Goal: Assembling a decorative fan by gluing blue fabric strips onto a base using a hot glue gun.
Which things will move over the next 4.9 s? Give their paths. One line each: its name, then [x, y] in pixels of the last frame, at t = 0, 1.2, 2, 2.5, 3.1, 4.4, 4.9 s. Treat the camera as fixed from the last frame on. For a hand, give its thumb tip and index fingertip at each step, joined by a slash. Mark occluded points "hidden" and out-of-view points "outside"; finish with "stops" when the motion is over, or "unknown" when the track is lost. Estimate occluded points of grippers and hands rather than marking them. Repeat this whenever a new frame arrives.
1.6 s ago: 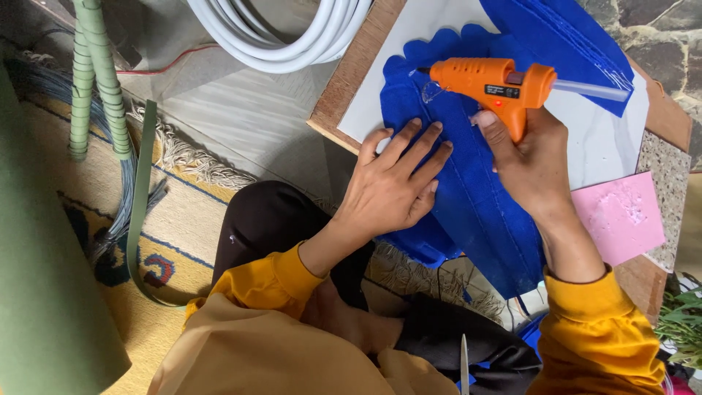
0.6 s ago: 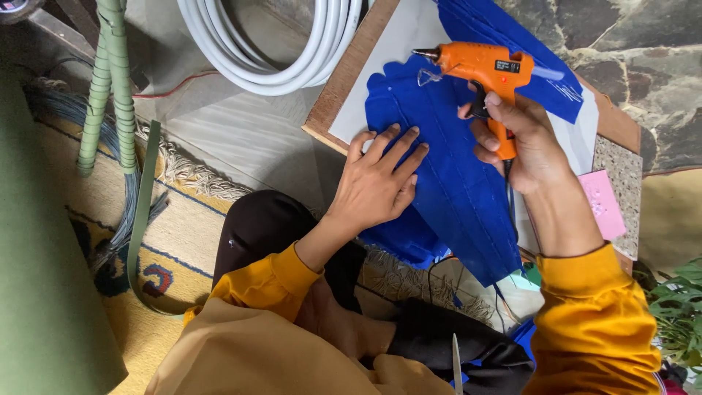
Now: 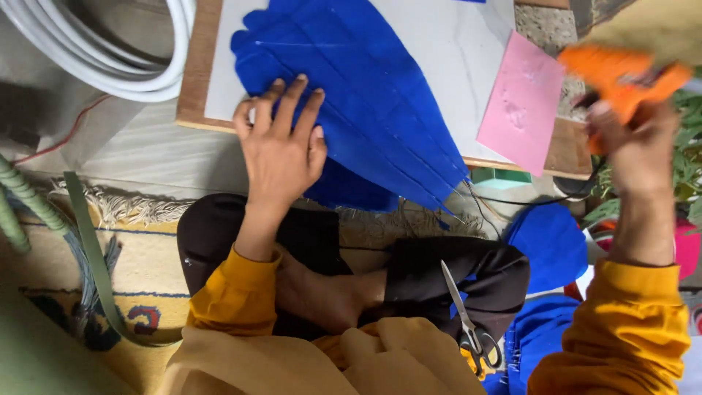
orange hot glue gun: [623, 79] [576, 117] stops
thin blue fabric-covered wire strip: [349, 132] [338, 115] [330, 113] [328, 114] [324, 111] [404, 116] [365, 122]
left hand: [319, 125]/[317, 89] [314, 121]/[304, 79] [304, 102]/[278, 73] [301, 103]/[278, 60] [300, 98]/[283, 56] [301, 82]/[286, 38] [301, 85]/[279, 43]
right hand: [597, 106]/[601, 102] [403, 164]/[392, 146] [405, 151]/[390, 130] [403, 157]/[390, 136] [404, 156]/[386, 134] [479, 180]/[477, 168] [463, 179]/[461, 167]

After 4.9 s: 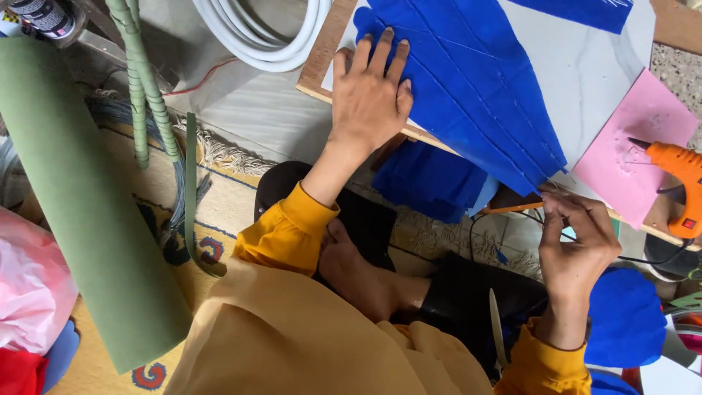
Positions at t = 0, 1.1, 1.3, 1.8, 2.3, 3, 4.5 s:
orange hot glue gun: [688, 176] outside outside outside outside outside [532, 6]
scalloped blue fabric fan piece: [472, 77] [472, 77] [472, 77] [472, 77] [472, 77] [472, 77] [461, 88]
pink paper sheet: [636, 148] [636, 148] [646, 154] [682, 136] [627, 148] [657, 128] [660, 95]
thin blue fabric-covered wire strip: [466, 115] [514, 143] [514, 143] [514, 143] [514, 143] [514, 143] [450, 100]
left hand: [406, 79]/[398, 38] [414, 71]/[429, 36] [417, 68]/[434, 30] [431, 92]/[437, 73] [442, 98]/[463, 67] [634, 217]/[606, 180] [446, 146]/[445, 124]
right hand: [547, 207]/[549, 194] [678, 209]/[697, 196] [698, 202]/[697, 201] outside outside outside [521, 30]/[507, 27]

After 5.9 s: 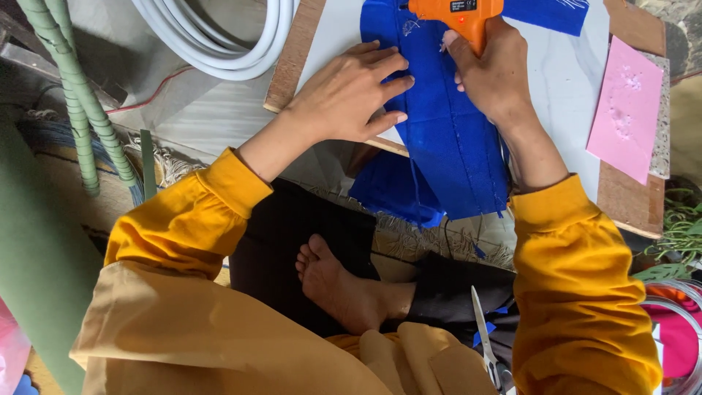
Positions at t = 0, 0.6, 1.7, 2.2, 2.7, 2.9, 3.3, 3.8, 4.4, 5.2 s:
orange hot glue gun: [461, 11] [457, 6] outside [452, 8] [458, 14] [462, 22] [473, 48] [493, 90] [516, 136] [548, 191]
thin blue fabric-covered wire strip: [407, 134] [404, 131] [401, 129] [404, 134] [406, 136] [405, 136] [407, 136] [417, 144] [422, 143] [426, 144]
left hand: [401, 113]/[403, 77] [399, 108]/[397, 81] [398, 109]/[396, 80] [399, 111]/[399, 79] [400, 109]/[399, 82] [399, 107]/[401, 81] [387, 98]/[401, 80] [387, 96]/[403, 76] [388, 93]/[405, 72] [382, 90]/[403, 71]
right hand: [445, 37]/[458, 33] [448, 31]/[462, 28] [440, 14]/[456, 7] [450, 30]/[465, 20] [458, 41]/[472, 28] [457, 51]/[476, 41] [468, 75]/[487, 69] [485, 114]/[508, 116] [505, 158]/[529, 161] [539, 213]/[552, 199]

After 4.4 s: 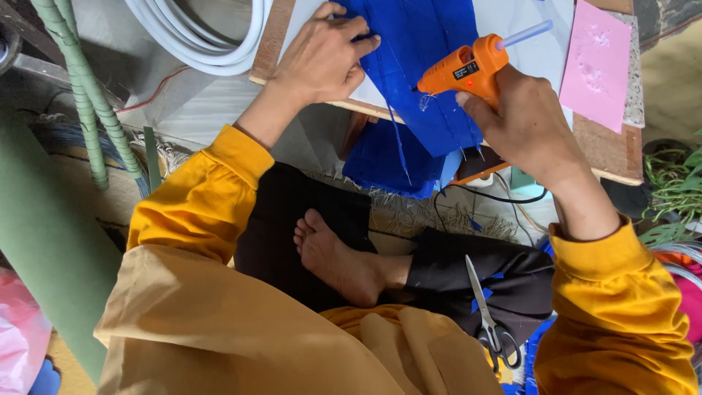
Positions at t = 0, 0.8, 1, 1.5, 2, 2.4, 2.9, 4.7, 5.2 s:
orange hot glue gun: [469, 72] [501, 118] [506, 124] [514, 146] outside [652, 91] [648, 97] stops
thin blue fabric-covered wire strip: [384, 90] [385, 90] [385, 90] [386, 88] [389, 100] [381, 94] [384, 101] [418, 69] [419, 75]
right hand: [467, 99]/[490, 101] [503, 148]/[515, 133] [509, 153]/[522, 141] [515, 174]/[529, 163] outside [636, 110]/[642, 109] [614, 172]/[635, 162] [461, 141]/[456, 137] [475, 137]/[464, 132]

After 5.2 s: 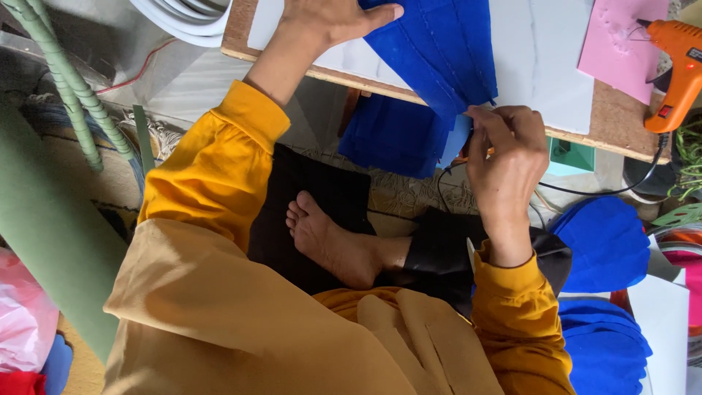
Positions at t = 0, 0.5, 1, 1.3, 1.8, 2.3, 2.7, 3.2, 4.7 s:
scalloped blue fabric fan piece: [439, 33] [439, 33] [439, 33] [439, 33] [439, 33] [439, 33] [413, 6] [394, 2] [392, 9]
thin blue fabric-covered wire strip: [417, 49] [418, 40] [406, 38] [404, 43] [404, 43] [404, 37] [391, 22] [383, 23] [387, 32]
right hand: [482, 119]/[469, 113] [479, 140]/[470, 118] [476, 148]/[468, 122] [475, 133]/[472, 101] [441, 114]/[440, 85] [498, 141]/[498, 102] [453, 109]/[464, 85] [473, 112]/[510, 61] outside

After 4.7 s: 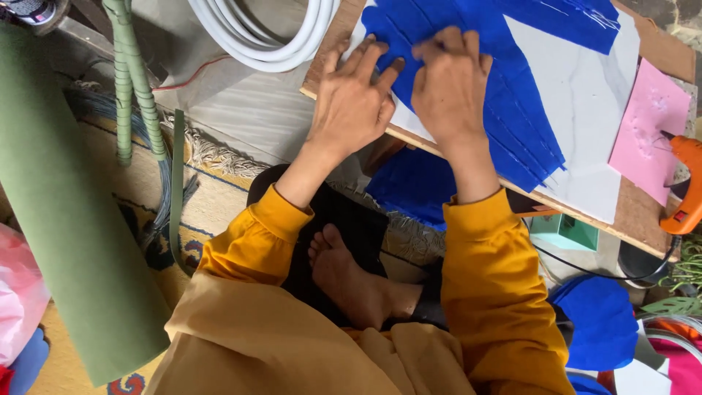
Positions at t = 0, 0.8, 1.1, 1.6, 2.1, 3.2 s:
scalloped blue fabric fan piece: [483, 88] [483, 88] [483, 88] [483, 88] [483, 88] [482, 129]
thin blue fabric-covered wire strip: [483, 123] [483, 123] [483, 123] [483, 123] [483, 123] [468, 160]
left hand: [387, 90]/[395, 56] [384, 90]/[393, 58] [393, 91]/[407, 48] [397, 96]/[408, 55] [405, 96]/[415, 58] [433, 177]/[450, 181]
right hand: [437, 68]/[420, 54] outside outside/[461, 23] [481, 32]/[472, 27] outside [577, 328]/[578, 332]

